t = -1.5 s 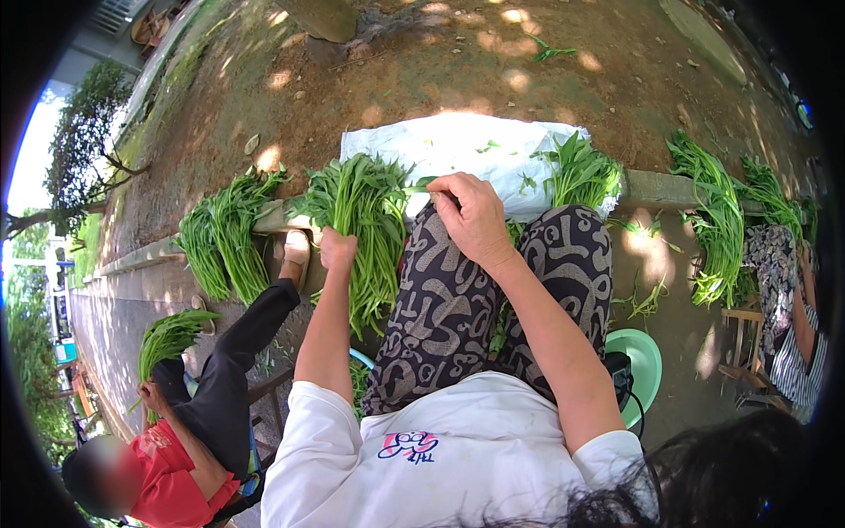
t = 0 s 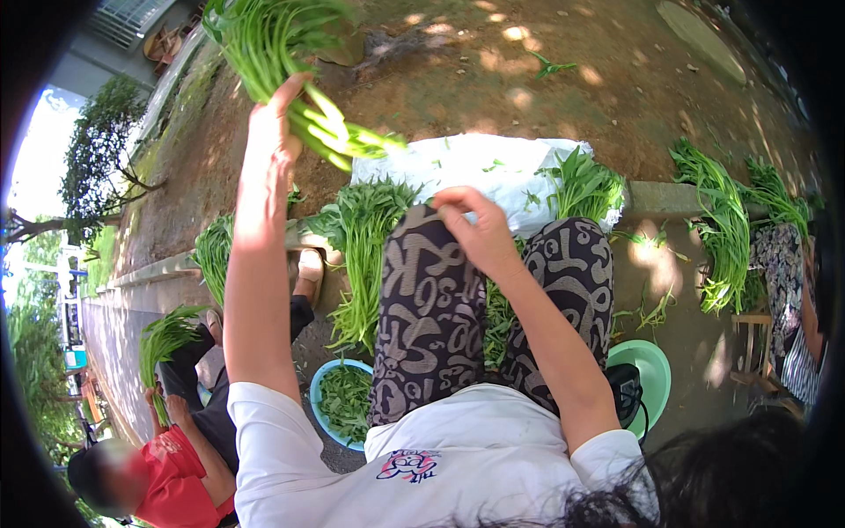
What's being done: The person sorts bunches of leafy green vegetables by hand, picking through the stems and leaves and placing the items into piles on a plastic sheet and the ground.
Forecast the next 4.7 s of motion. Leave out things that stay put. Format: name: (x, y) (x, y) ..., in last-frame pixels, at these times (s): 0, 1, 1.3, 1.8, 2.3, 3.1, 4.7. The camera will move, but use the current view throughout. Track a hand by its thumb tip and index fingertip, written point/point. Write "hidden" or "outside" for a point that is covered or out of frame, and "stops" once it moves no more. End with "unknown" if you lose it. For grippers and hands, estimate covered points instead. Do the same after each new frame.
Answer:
bunch of long-stemmed leafy greens: (280, 82) (423, 236) (450, 243) (425, 234) (459, 239) (445, 243) (460, 242)
left hand: (301, 77)/(305, 78) (440, 246)/(443, 245) (454, 251)/(457, 245) (445, 245)/(441, 240) (463, 264)/(467, 250) (450, 250)/(450, 237) (462, 259)/(461, 241)
right hand: (447, 206)/(441, 201) (479, 225)/(471, 228) (463, 249)/(464, 245) (517, 214)/(512, 215) (471, 246)/(474, 232) (474, 246)/(473, 237) (466, 254)/(465, 236)

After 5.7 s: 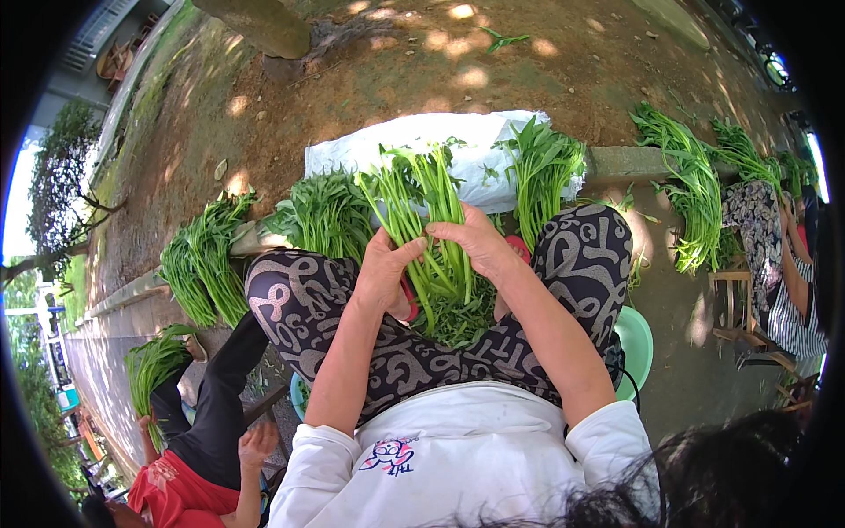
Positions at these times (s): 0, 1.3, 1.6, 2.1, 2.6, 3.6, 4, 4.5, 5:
bunch of long-stemmed leafy greens: (422, 222) (423, 217) (409, 217) (431, 211) (469, 199) (547, 179) (532, 174) (521, 180) (521, 180)
left hand: (424, 241)/(418, 225) (411, 229)/(423, 225) (417, 231)/(419, 223) (425, 225)/(431, 216) (469, 273)/(464, 255) (460, 271)/(460, 251) (457, 273)/(457, 252) (466, 274)/(466, 251) unknown
right hand: (432, 229)/(426, 212) (427, 253)/(414, 220) (420, 250)/(419, 226) (422, 246)/(414, 222) (466, 188)/(460, 180) (552, 207)/(558, 196) (533, 218)/(547, 205) (524, 220)/(543, 204) (524, 217)/(542, 204)

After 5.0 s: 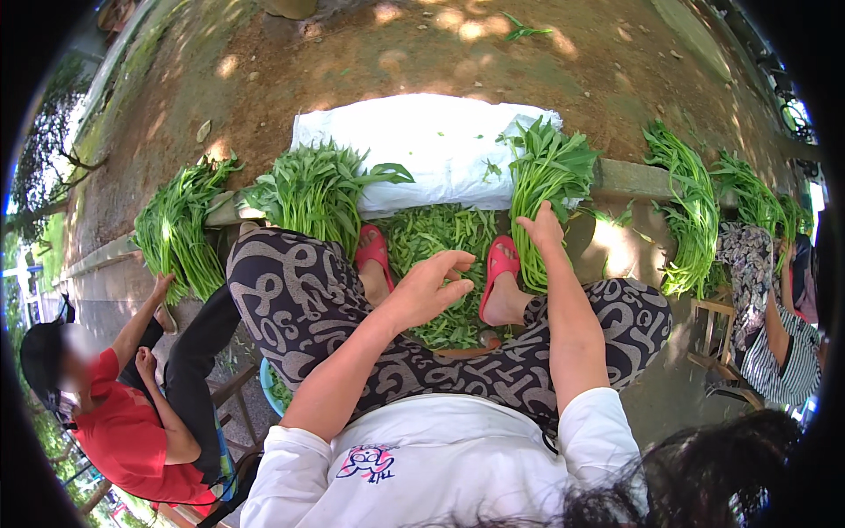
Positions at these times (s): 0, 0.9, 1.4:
right hand: (524, 219)/(544, 208) (373, 180)/(374, 167) (355, 223)/(358, 217)

